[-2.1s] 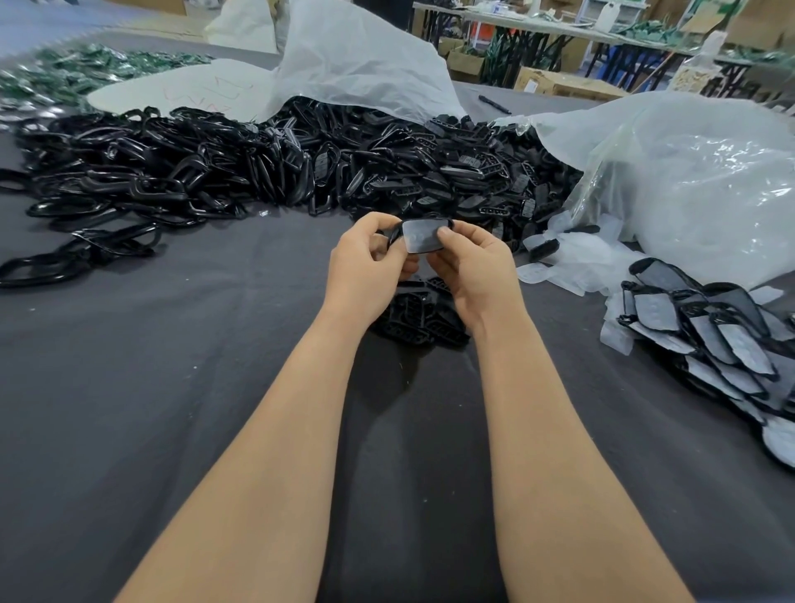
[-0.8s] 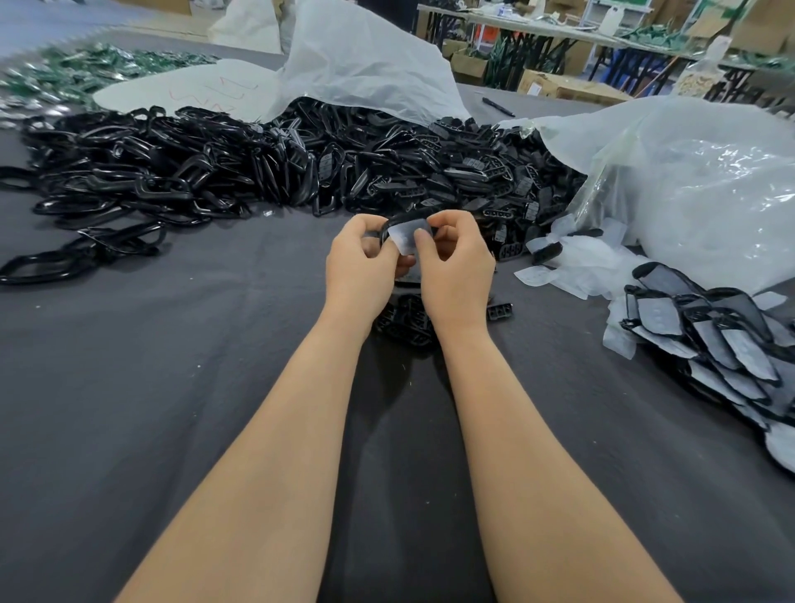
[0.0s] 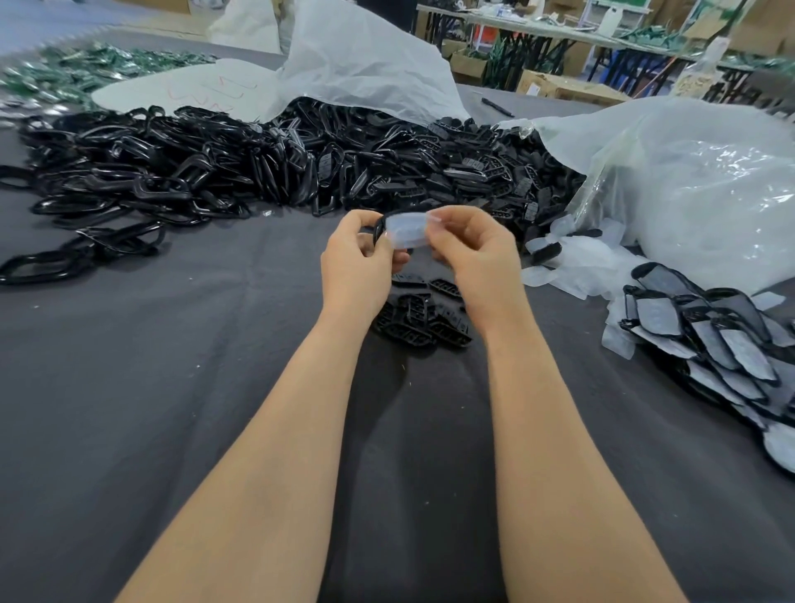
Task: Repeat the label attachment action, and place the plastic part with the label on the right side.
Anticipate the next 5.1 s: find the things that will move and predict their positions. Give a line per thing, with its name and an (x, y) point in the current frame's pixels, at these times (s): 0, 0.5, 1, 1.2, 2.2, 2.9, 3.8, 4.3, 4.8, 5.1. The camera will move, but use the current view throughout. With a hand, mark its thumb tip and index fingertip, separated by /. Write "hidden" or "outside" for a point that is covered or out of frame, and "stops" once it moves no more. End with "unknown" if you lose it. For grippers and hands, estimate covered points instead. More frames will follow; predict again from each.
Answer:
black oval plastic part: (405, 226) (411, 228) (419, 234) (419, 234) (416, 240) (417, 242) (417, 240) (423, 247) stops
translucent white label: (409, 230) (414, 234) (421, 240) (422, 240) (417, 241) (417, 242) (418, 240) (421, 247) hidden hidden
left hand: (385, 234)/(387, 219) (394, 235)/(405, 226) (404, 239)/(415, 230) (403, 239)/(413, 228) (401, 238)/(403, 226) (405, 241)/(409, 232) (406, 244)/(406, 225) (409, 252)/(418, 232) (419, 257)/(420, 247) (417, 255)/(420, 246)
right hand: (428, 227)/(426, 219) (437, 225)/(434, 226) (439, 232)/(440, 236) (438, 234)/(450, 234) (434, 238)/(435, 233) (440, 233)/(439, 235) (433, 248)/(435, 236) (419, 239)/(425, 234) (417, 248)/(417, 241) (416, 245)/(418, 239)

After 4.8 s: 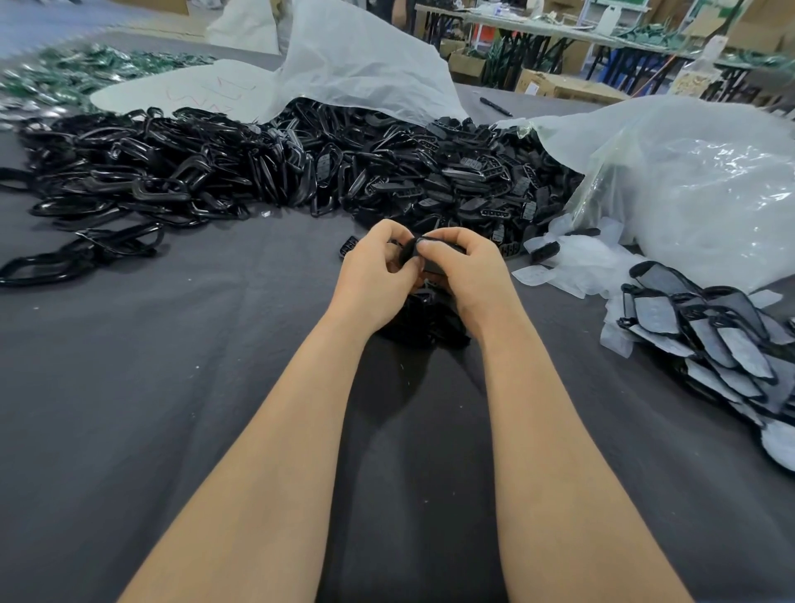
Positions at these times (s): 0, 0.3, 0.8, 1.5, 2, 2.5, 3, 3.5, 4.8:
left hand: (418, 257)/(419, 247) (416, 255)/(419, 246) (419, 256)/(417, 247) (414, 252)/(411, 240) (401, 243)/(409, 238) (398, 243)/(406, 235) (406, 246)/(407, 237) (396, 256)/(401, 234) (401, 256)/(398, 238)
right hand: (416, 248)/(415, 241) (414, 245)/(416, 239) (412, 246)/(413, 243) (422, 240)/(423, 237) (410, 245)/(410, 242) (424, 245)/(422, 244) (429, 248)/(424, 241) stops

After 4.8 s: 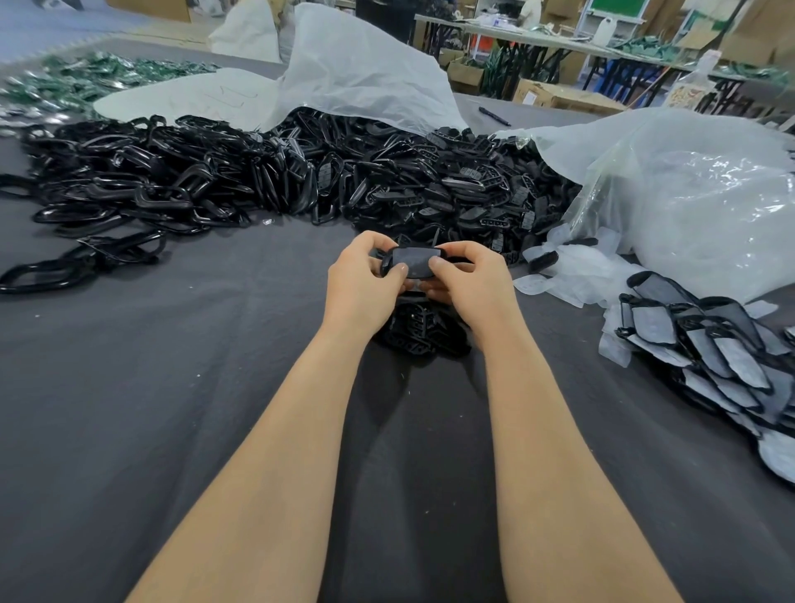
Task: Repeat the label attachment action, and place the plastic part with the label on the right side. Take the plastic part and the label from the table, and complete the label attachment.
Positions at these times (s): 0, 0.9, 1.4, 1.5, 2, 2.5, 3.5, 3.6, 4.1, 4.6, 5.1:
black oval plastic part: (414, 261) (415, 265) (413, 263) (415, 263) (440, 243) (781, 318) (737, 344) stops
translucent white label: (415, 261) (418, 265) (415, 263) (417, 263) (443, 243) (782, 321) (738, 341) stops
black oval plastic frame: hidden hidden hidden hidden hidden hidden hidden hidden (362, 205) (404, 244) (365, 236)
left hand: (402, 266)/(400, 249) (403, 266)/(403, 251) (396, 264)/(395, 245) (399, 265)/(399, 244) (420, 247)/(421, 226) (724, 296)/(698, 285) (329, 220)/(331, 210) (296, 217)/(300, 207) (304, 209)/(306, 198) (385, 241)/(392, 236) (345, 238)/(344, 229)
right hand: (432, 262)/(432, 252) (439, 259)/(435, 256) (432, 269)/(435, 252) (431, 269)/(435, 253) (454, 253)/(452, 235) (769, 321)/(783, 330) (358, 232)/(349, 223) (339, 225)/(330, 206) (357, 195)/(366, 197) (428, 240)/(419, 227) (468, 271)/(466, 253)

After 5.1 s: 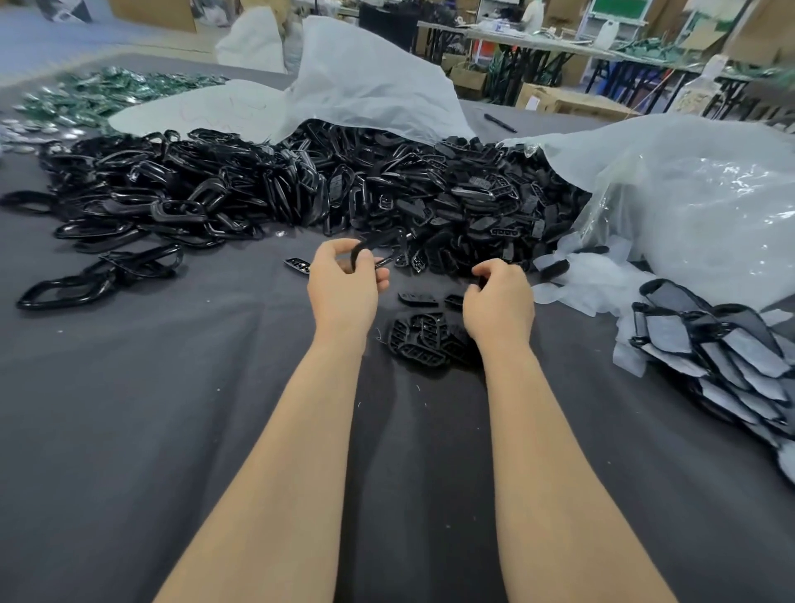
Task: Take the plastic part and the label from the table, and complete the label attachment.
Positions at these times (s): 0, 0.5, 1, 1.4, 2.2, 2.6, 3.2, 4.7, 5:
black oval plastic frame: (378, 249) (389, 253) (397, 249) (404, 248) (416, 252) (418, 261) stops
small black plastic insert: (478, 282) (447, 249) (441, 244) (437, 246) (420, 254) stops
translucent white label: hidden hidden hidden hidden (544, 294) (544, 294) hidden (473, 255) (472, 249)
left hand: (358, 250)/(357, 242) (371, 255)/(375, 237) (377, 254)/(377, 234) (379, 246)/(384, 235) (404, 254)/(405, 242) (411, 259)/(411, 251) (403, 259)/(399, 252) stops
right hand: (480, 281)/(477, 263) (452, 249)/(450, 233) (443, 253)/(440, 231) (445, 240)/(443, 237) (432, 251)/(430, 250) (432, 260)/(437, 259) (525, 294)/(540, 279) (476, 255)/(477, 241) (462, 253)/(468, 245)

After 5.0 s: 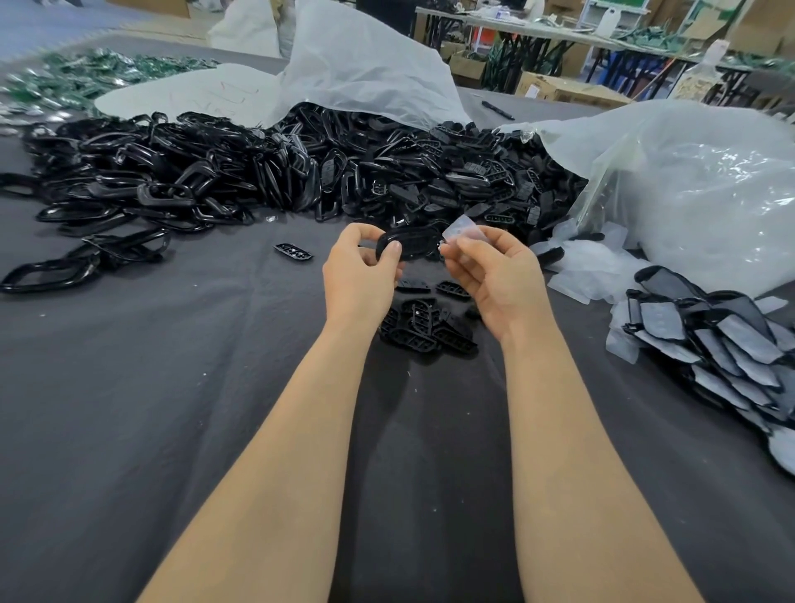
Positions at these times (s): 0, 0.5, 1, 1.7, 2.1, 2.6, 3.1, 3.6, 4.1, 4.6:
black oval plastic frame: (407, 242) (403, 243) (412, 235) (424, 238) (430, 240) (430, 243) (432, 245) (428, 245) stops
translucent white label: (463, 231) (466, 225) (414, 244) (430, 245) (433, 247) (433, 247) (436, 247) (432, 247) stops
left hand: (394, 241)/(389, 237) (390, 240)/(387, 236) (401, 246)/(399, 237) (412, 243)/(418, 234) (414, 246)/(413, 234) (416, 247)/(415, 241) (419, 249)/(418, 241) (415, 248)/(413, 242) (410, 227)/(416, 238) (409, 248)/(407, 240)
right hand: (454, 238)/(460, 229) (477, 234)/(477, 230) (432, 242)/(429, 242) (443, 241)/(458, 238) (444, 244)/(449, 235) (443, 244)/(447, 235) (443, 244)/(440, 238) (444, 243)/(431, 239) (445, 242)/(438, 239) (436, 249)/(433, 244)

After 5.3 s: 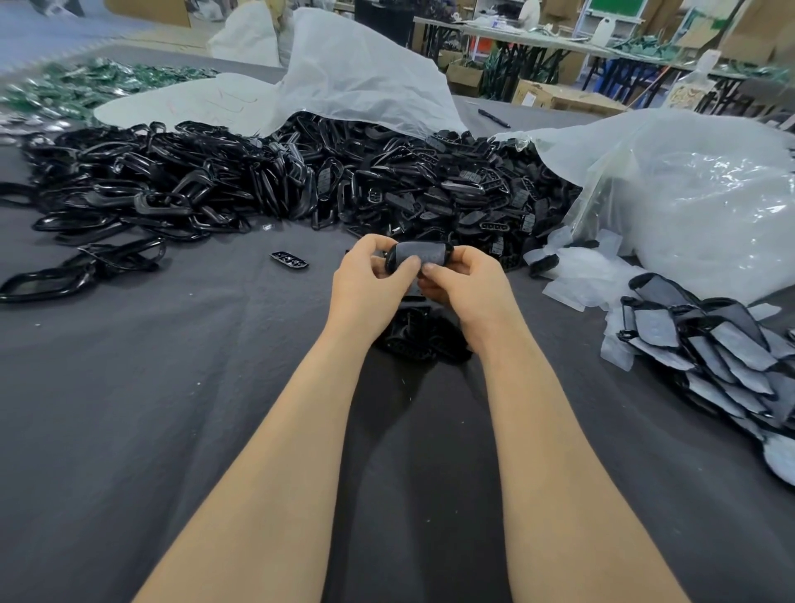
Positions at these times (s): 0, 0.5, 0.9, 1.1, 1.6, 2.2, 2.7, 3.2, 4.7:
left hand: (413, 259)/(407, 250) (410, 258)/(411, 251) (410, 258)/(411, 252) (410, 257)/(411, 251) (413, 252)/(416, 248) (396, 257)/(426, 243) (413, 258)/(413, 252) (410, 261)/(414, 246) (412, 266)/(412, 254)
right hand: (424, 268)/(425, 256) (429, 259)/(425, 259) (436, 254)/(428, 255) (434, 254)/(426, 255) (427, 254)/(421, 251) (428, 254)/(423, 249) (417, 256)/(410, 254) (434, 253)/(427, 251) (422, 265)/(423, 254)

